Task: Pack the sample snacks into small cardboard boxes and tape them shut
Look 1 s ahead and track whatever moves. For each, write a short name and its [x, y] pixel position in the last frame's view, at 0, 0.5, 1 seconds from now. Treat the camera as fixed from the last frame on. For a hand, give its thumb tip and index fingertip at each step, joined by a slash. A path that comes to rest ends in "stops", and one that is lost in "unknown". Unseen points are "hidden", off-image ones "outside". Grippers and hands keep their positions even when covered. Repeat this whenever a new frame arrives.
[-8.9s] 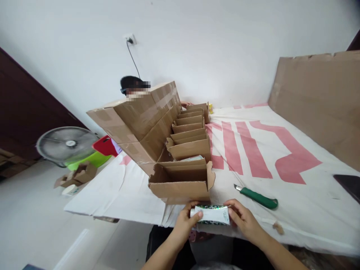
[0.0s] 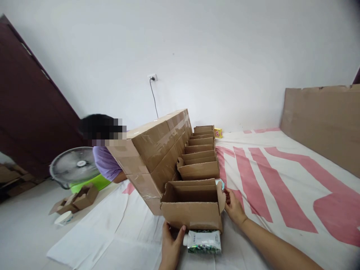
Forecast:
left hand: [183, 224]/[174, 219] [183, 224]/[175, 218] [185, 217]/[178, 211]
right hand: [221, 198]/[222, 190] [220, 201]/[215, 196] [222, 200]/[217, 194]

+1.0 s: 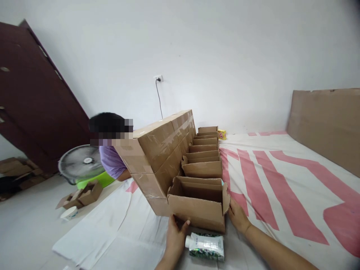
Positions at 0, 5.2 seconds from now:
small open cardboard box: [198, 203] [189, 206]
left hand: [187, 219]/[180, 213] [206, 245]/[200, 225]
right hand: [225, 203]/[221, 197] outside

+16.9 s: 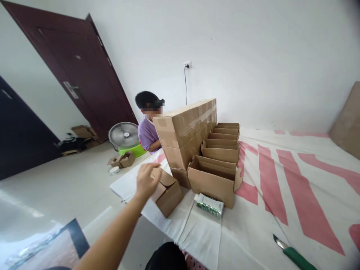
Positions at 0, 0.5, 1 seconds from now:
small taped cardboard box: [166, 192] [160, 207] [226, 250]
left hand: [161, 171]/[161, 169] [154, 184]/[153, 178] [201, 216]/[202, 204]

